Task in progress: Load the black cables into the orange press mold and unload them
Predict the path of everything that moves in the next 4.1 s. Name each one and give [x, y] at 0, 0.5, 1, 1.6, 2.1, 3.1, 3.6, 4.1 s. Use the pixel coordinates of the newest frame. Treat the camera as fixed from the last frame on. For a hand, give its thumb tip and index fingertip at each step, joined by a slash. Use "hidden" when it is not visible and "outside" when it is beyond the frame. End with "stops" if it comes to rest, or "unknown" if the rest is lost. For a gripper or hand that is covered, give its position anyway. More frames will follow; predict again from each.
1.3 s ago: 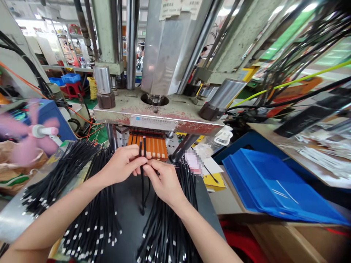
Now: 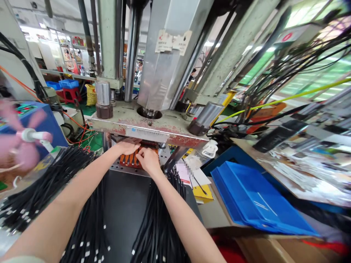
pair of black cables: [133, 158] [133, 159] [135, 156] [137, 152] stops
pair of black cables: hidden hidden hidden hidden [129, 174] [159, 149] [153, 153] [146, 160]
left hand: [140, 144]/[141, 142] [141, 143]/[141, 143] [139, 140]/[141, 140] [102, 159]/[101, 163] [134, 168]/[130, 178] [156, 152]/[156, 146] [148, 163]/[150, 155] unknown
right hand: [138, 153]/[138, 155] [137, 157]/[138, 157] [139, 148]/[140, 149] [166, 188]/[169, 195] [166, 182]/[167, 187] [146, 151]/[148, 155] [150, 149]/[148, 147] [146, 152]/[147, 153]

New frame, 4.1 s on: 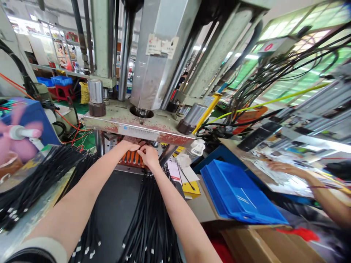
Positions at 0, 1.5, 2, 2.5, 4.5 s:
pair of black cables: [137, 157] [137, 150] stops
pair of black cables: hidden [100, 167] [147, 178] [152, 159] [147, 153]
right hand: [138, 151]/[139, 152] [158, 190]/[163, 194] [155, 178]/[155, 179] [144, 172]/[144, 176] [174, 200]/[173, 191]

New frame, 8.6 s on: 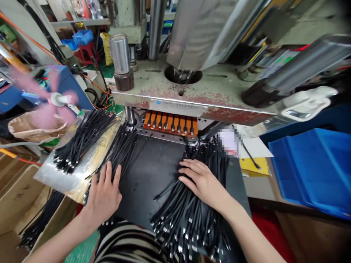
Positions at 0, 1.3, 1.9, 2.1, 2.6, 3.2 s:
pair of black cables: hidden [175, 168] [151, 163] [138, 163] [126, 162] [126, 162]
left hand: [117, 188]/[121, 167] [148, 150]/[155, 151] [161, 155]/[154, 156] [138, 143]/[136, 144] [116, 139]/[107, 131] [122, 138]/[123, 137]
right hand: [181, 176]/[178, 173] [170, 182]/[166, 173] [148, 178]/[149, 185] [147, 186]/[148, 192] [150, 133]/[146, 125] [170, 170]/[168, 173]

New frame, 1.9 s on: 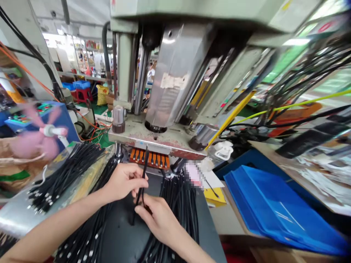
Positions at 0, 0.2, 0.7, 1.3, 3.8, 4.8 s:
pair of black cables: [141, 186] [128, 191] [119, 190] stops
bunch of black cables: hidden hidden hidden hidden [148, 170] [162, 196]
left hand: [147, 182]/[142, 184] [129, 174]/[127, 175] [106, 170]/[97, 162] [112, 170]/[113, 169] [142, 150]/[140, 151] [167, 197]/[164, 201]
right hand: [136, 206]/[137, 214] [134, 219]/[135, 226] [137, 166]/[134, 159] [154, 202]/[152, 206] [157, 160]/[160, 162] [170, 187]/[166, 187]

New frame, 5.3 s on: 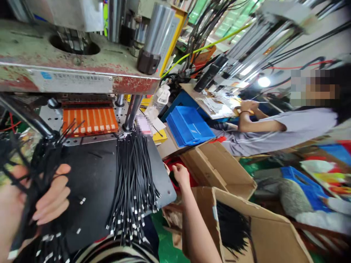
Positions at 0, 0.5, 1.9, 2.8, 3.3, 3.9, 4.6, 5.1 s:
pair of black cables: [47, 202] [47, 202] [58, 126] [48, 126] [43, 119] stops
pair of black cables: hidden hidden hidden hidden [124, 152] hidden [33, 108] [69, 117]
right hand: [175, 161]/[174, 164] [78, 189]/[77, 190] [73, 116]/[74, 118] [89, 122]/[92, 122] [131, 145]/[134, 149] [96, 140]/[100, 143] [80, 118]/[84, 123] [87, 116]/[84, 116]

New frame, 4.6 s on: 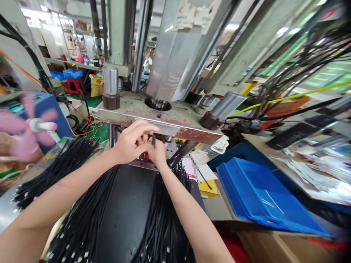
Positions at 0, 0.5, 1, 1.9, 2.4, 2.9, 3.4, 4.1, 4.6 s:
pair of black cables: [151, 142] [147, 145] [142, 150] [150, 147] stops
pair of black cables: hidden hidden hidden [163, 177] [158, 167] [161, 146] [152, 146] [151, 151] [151, 148]
left hand: [154, 142]/[154, 136] [141, 163]/[147, 152] [150, 135]/[149, 134] [124, 156]/[122, 156] [171, 165]/[166, 170] [180, 143]/[169, 137] [144, 166]/[154, 158] [159, 136]/[157, 134] [125, 172]/[124, 173]
right hand: [143, 143]/[143, 147] [145, 142]/[143, 141] [146, 146]/[145, 145] [164, 181]/[162, 179] [157, 174]/[153, 180] [152, 153]/[153, 158] [153, 145]/[151, 144] [154, 146]/[155, 146] [174, 183]/[175, 189]

